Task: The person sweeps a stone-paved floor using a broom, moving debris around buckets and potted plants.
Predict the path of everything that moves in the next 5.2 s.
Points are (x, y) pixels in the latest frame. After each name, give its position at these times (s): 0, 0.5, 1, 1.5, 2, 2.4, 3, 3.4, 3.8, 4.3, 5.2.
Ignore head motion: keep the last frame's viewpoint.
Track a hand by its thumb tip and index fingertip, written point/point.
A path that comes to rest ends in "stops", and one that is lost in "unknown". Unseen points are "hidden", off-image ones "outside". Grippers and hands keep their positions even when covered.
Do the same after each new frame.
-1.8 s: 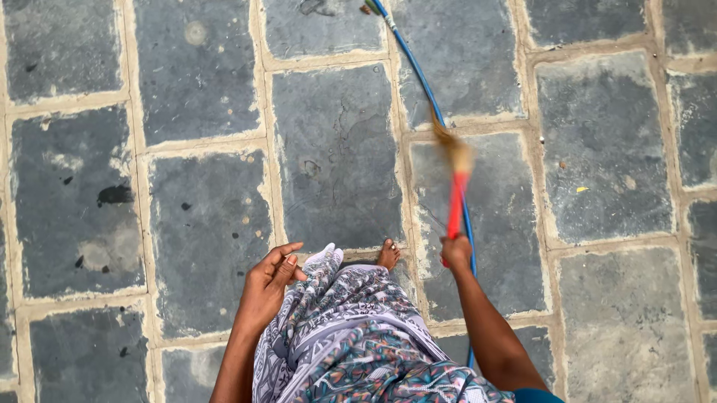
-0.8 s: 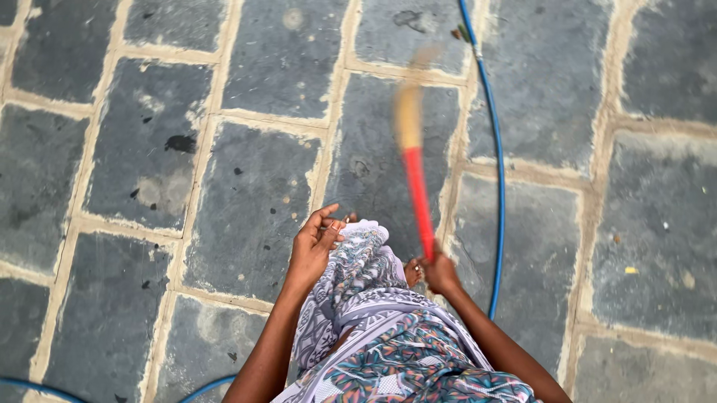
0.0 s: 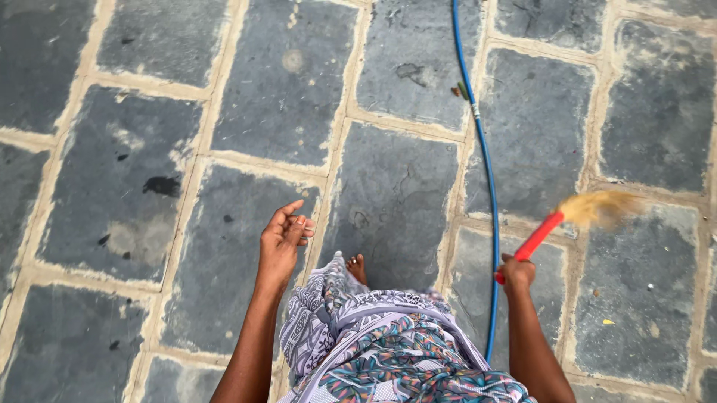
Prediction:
grass broom with red handle: (557, 217) (358, 157) (574, 73) (482, 106) (460, 115) (554, 130) (580, 245) (485, 274) (526, 53) (531, 109) (531, 17)
left hand: (303, 220)/(303, 204) (372, 148)/(377, 140) (396, 106)/(400, 111) (438, 81)/(441, 59) (435, 77)/(437, 71) (406, 71)/(410, 73) (419, 68)/(424, 71) (422, 78)/(427, 82) (457, 88)/(461, 89) (490, 101)/(490, 100) outside/(480, 2)
right hand: (499, 255)/(498, 259) (405, 213)/(407, 205) (511, 148)/(519, 151) (487, 160)/(493, 159) (481, 188)/(488, 185) (502, 224)/(519, 218) (518, 314)/(532, 321) (493, 255)/(492, 257) (494, 155)/(501, 147) (515, 171)/(513, 171) (527, 119)/(532, 114)

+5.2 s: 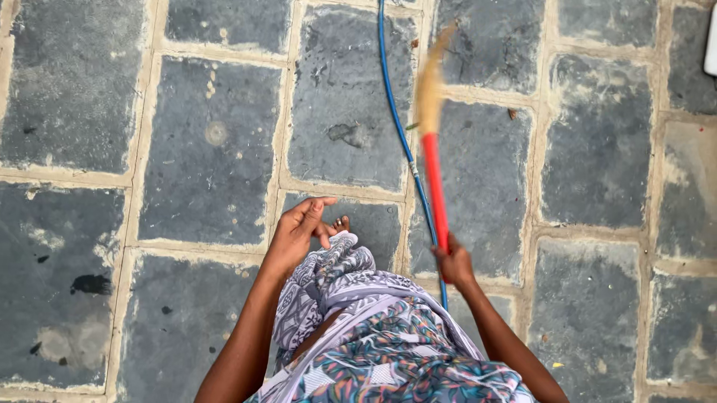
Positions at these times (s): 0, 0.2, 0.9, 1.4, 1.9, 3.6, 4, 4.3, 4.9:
grass broom with red handle: (429, 137) (348, 174) (416, 134) (465, 106) (463, 105) (527, 116) (480, 64) (475, 33) (428, 68)
left hand: (319, 205)/(335, 204) (309, 159)/(330, 163) (350, 137)/(359, 138) (406, 145)/(408, 144) (413, 152)/(414, 152) outside unknown
right hand: (433, 249)/(441, 237) (401, 248)/(406, 233) (460, 207)/(464, 204) (491, 197)/(494, 194) (486, 195)/(489, 189) (526, 180)/(531, 179) (519, 144)/(525, 135) (501, 95)/(506, 92) (521, 80)/(514, 71)

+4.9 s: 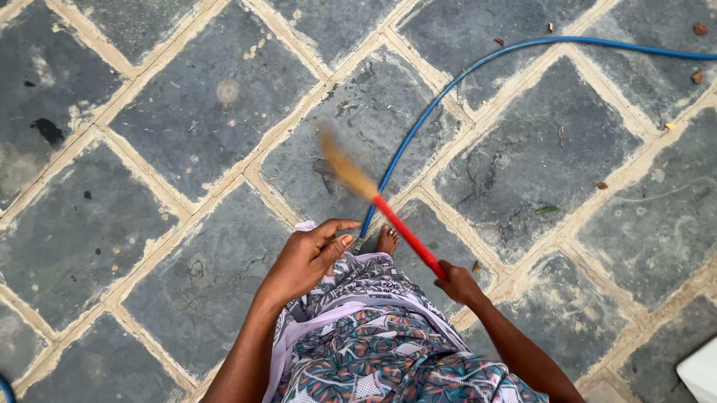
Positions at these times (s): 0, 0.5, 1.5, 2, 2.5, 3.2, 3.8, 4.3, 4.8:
grass broom with red handle: (378, 200) (485, 154) (518, 201) (433, 178) (363, 195) (545, 187) (406, 178) (479, 108) (392, 92)
left hand: (351, 241)/(357, 225) (360, 249)/(364, 236) (337, 233)/(345, 218) (306, 217)/(317, 205) (315, 219)/(326, 205) (361, 239)/(365, 224) (373, 204)/(379, 191) (274, 87)/(289, 83) outside
right hand: (434, 278)/(440, 264) (459, 229)/(465, 232) (468, 259)/(472, 264) (421, 239)/(424, 240) (408, 278)/(414, 263) (490, 235)/(496, 237) (439, 240)/(443, 233) (435, 190)/(442, 192) (382, 151)/(386, 161)

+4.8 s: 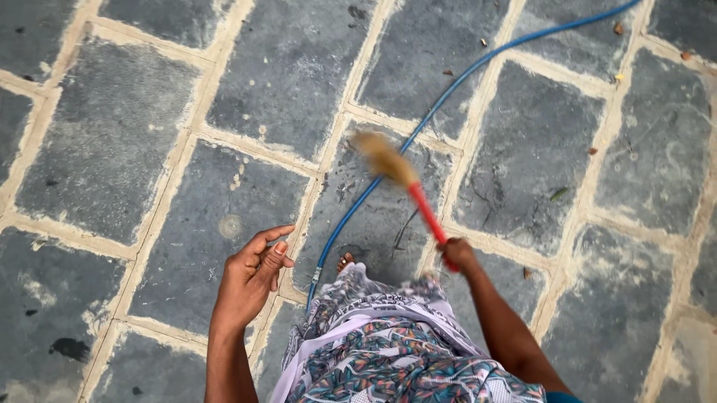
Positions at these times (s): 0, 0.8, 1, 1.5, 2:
grass broom with red handle: (413, 188) (435, 112) (539, 84) (467, 113) (531, 125)
left hand: (285, 246)/(293, 230) (375, 91)/(376, 85) (416, 57)/(413, 54) (528, 3)/(524, 4) outside/(536, 1)
right hand: (433, 246)/(438, 251) (445, 162)/(450, 162) (492, 141)/(498, 148) (490, 186)/(494, 179) (525, 212)/(533, 206)

